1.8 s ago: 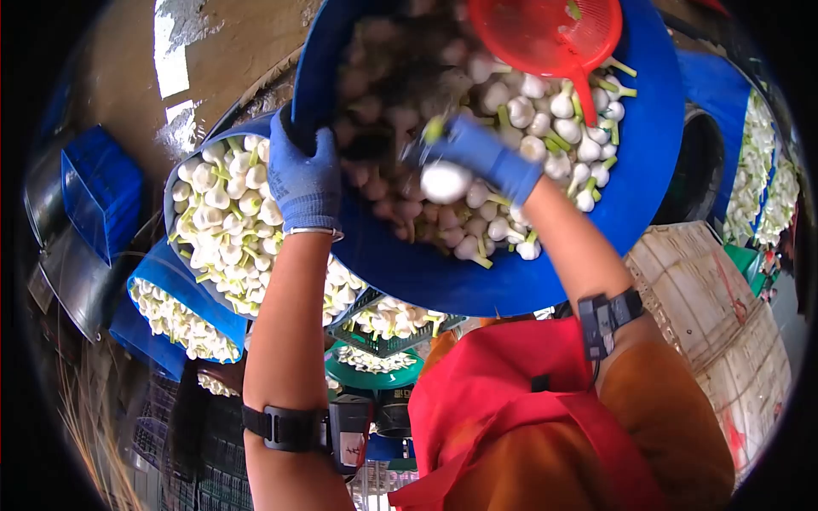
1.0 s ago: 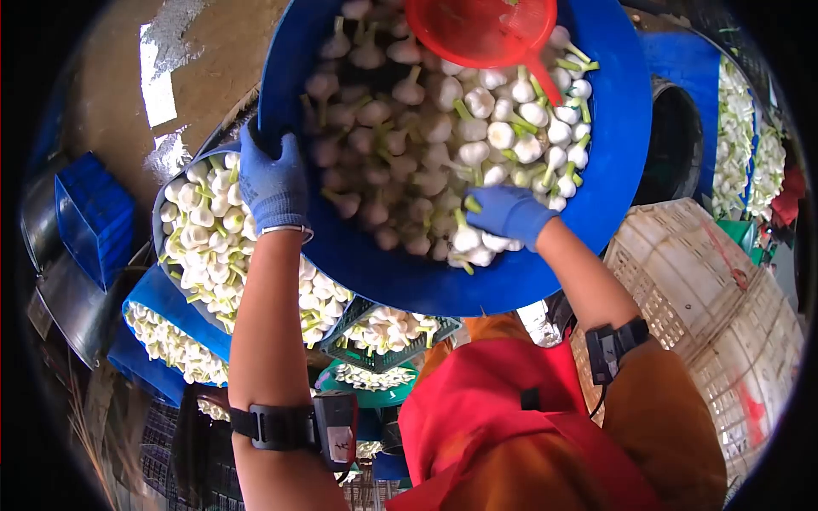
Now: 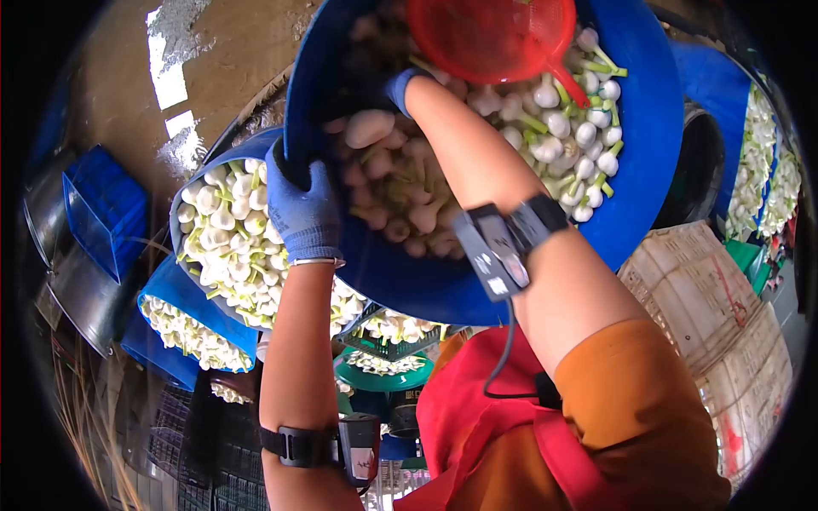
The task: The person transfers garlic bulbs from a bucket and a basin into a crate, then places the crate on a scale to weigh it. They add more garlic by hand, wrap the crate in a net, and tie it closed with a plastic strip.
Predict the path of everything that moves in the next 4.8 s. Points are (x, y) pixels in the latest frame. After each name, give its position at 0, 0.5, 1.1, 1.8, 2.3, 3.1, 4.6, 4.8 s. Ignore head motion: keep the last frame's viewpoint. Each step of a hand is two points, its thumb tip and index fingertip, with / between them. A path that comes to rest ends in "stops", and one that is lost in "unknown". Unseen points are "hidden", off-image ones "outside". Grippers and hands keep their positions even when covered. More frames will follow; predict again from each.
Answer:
handful of garlic bulbs: (480, 228) (476, 289) (449, 385) hidden hidden hidden hidden hidden
handful of garlic bulbs: hidden hidden hidden hidden hidden (514, 190) (493, 273) (506, 289)
left hand: (317, 160)/(294, 137) (315, 155)/(289, 137) (316, 143)/(286, 131) (314, 158)/(285, 140) (315, 159)/(295, 136) (301, 162)/(274, 146) (305, 159)/(282, 141) (305, 162)/(287, 143)
right hand: (356, 142)/(353, 136) (475, 302)/(447, 289) (435, 388)/(416, 371) (334, 133)/(330, 109) (489, 253)/(480, 222) (512, 186)/(514, 156) (475, 268)/(479, 263) (481, 286)/(487, 275)

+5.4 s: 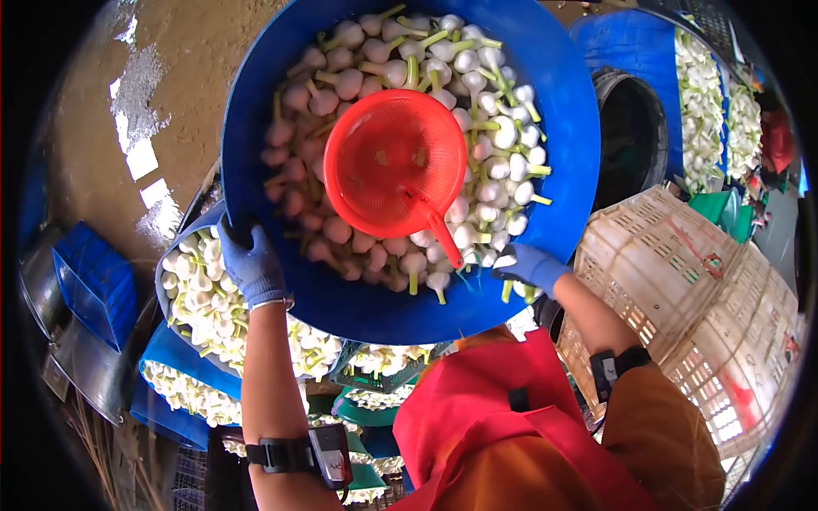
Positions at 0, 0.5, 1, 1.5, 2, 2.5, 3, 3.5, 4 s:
red plastic strainer: (395, 162) (395, 162) (395, 162) (395, 162) (487, 88) (483, 71) stops
handful of garlic bulbs: (515, 277) (482, 64) (498, 160) hidden hidden hidden hidden hidden hidden
white garlic bulb: hidden hidden hidden hidden hidden hidden hidden (409, 183) (374, 208)
right hand: (496, 270)/(501, 256) (462, 50)/(463, 39) (498, 145)/(487, 134) (433, 322)/(432, 300) (532, 132)/(534, 121) (359, 213)/(375, 203) (396, 133)/(407, 81) (390, 158)/(389, 112) (358, 175)/(360, 181)

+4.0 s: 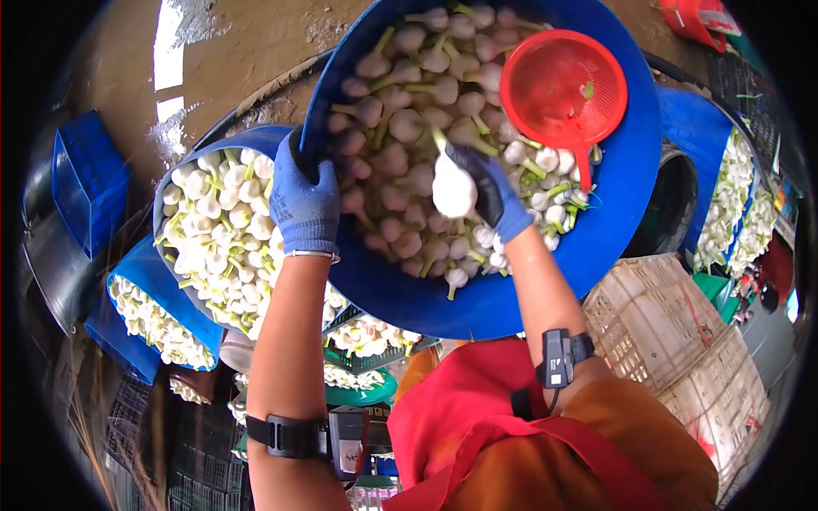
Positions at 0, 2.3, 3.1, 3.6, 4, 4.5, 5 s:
handful of garlic bulbs: hidden hidden hidden hidden (433, 241) (449, 194) (468, 238)
left hand: (322, 159)/(305, 133) (325, 155)/(302, 135) (294, 252)/(284, 224) (312, 134)/(310, 125) (310, 141)/(310, 126) stops
right hand: (451, 150)/(446, 157) (392, 178)/(391, 155) (480, 303)/(493, 272) (355, 176)/(355, 153) (426, 251)/(439, 222) (420, 190)/(426, 182) (480, 188)/(454, 212)

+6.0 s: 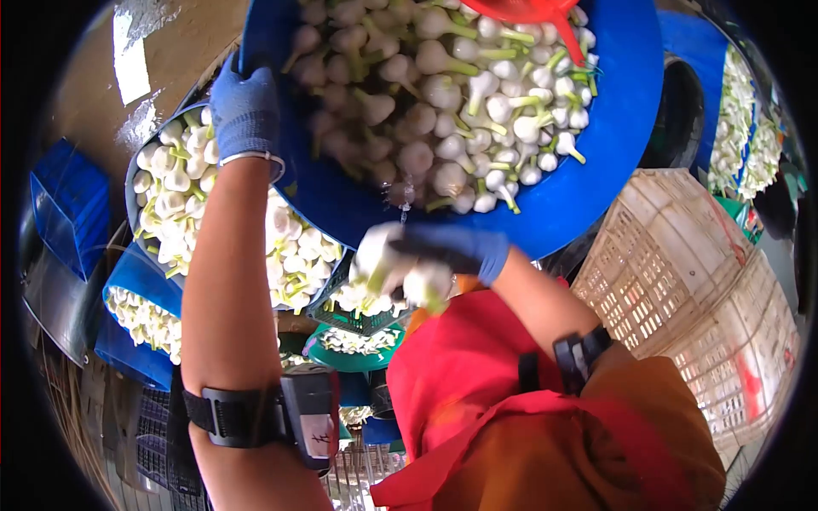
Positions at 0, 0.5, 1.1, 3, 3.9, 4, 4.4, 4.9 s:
dark green plastic crate: (358, 304) (358, 304) (358, 304) (358, 304) (406, 322) (410, 328) (456, 393) (466, 411)
handful of garlic bulbs: hidden hidden (451, 189) (385, 343) hidden hidden hidden hidden
left hand: (259, 63)/(255, 50) (255, 58)/(254, 53) (257, 61)/(252, 50) (291, 342)/(282, 332) (360, 347)/(360, 340) (369, 357)/(369, 350) (444, 408)/(443, 404) (483, 420)/(483, 418)
right hand: (395, 266)/(372, 276) (492, 179)/(485, 162) (420, 160)/(429, 145) (393, 347)/(379, 322) (461, 323)/(457, 314) (470, 326)/(465, 316) (479, 404)/(473, 397) (445, 421)/(443, 418)

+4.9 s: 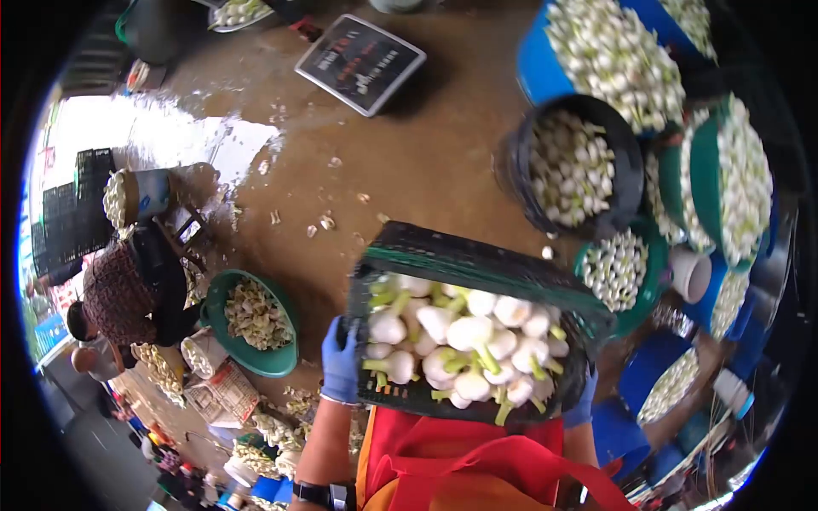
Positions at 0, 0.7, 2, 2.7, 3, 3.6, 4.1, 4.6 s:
dark green plastic crate: (470, 332) (337, 70) (323, 25) (354, 45) (348, 30) (320, 6) (319, 20) (313, 14)
left hand: (358, 326)/(359, 319) (269, 126)/(281, 126) (311, 35)/(295, 26) (296, 66)/(286, 69) (337, 47)/(325, 44) outside outside outside
right hand: (579, 362)/(576, 352) (387, 12)/(397, 14) (339, 13)/(343, 2) (412, 5)/outside (517, 13)/(523, 5) outside outside outside

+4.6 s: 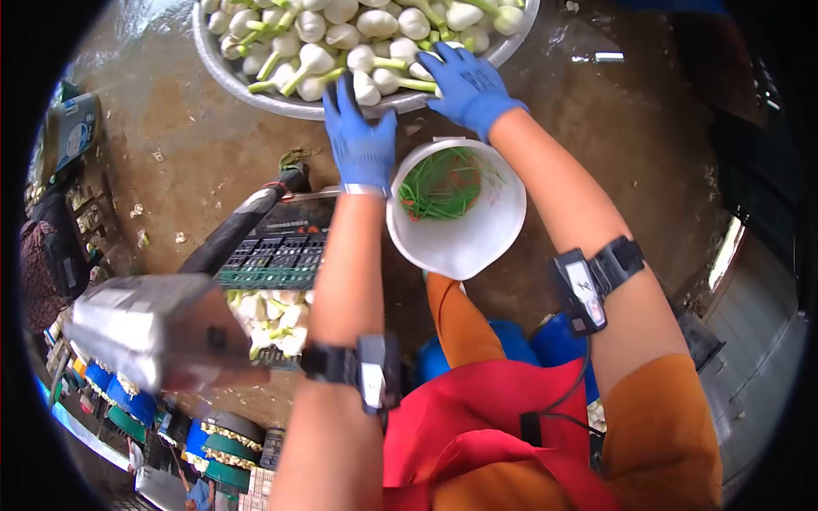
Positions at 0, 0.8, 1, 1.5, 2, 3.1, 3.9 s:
pair of garlic bulbs: (368, 79) (362, 62) (347, 70) (385, 184) (292, 374) (294, 442) hidden
handful of garlic bulbs: (435, 66) (422, 67) (446, 75) (446, 87) (405, 242) (315, 478) outside
left hand: (390, 113)/(347, 74) (384, 84)/(374, 57) (371, 73)/(356, 57) (366, 189)/(365, 172) (285, 380)/(279, 362) (304, 446)/(281, 433) (286, 479)/(274, 474)
right hand: (433, 98)/(422, 57) (413, 69)/(394, 41) (420, 75)/(397, 36) (420, 45)/(430, 8) (429, 276)/(438, 228) (321, 484)/(305, 463) outside

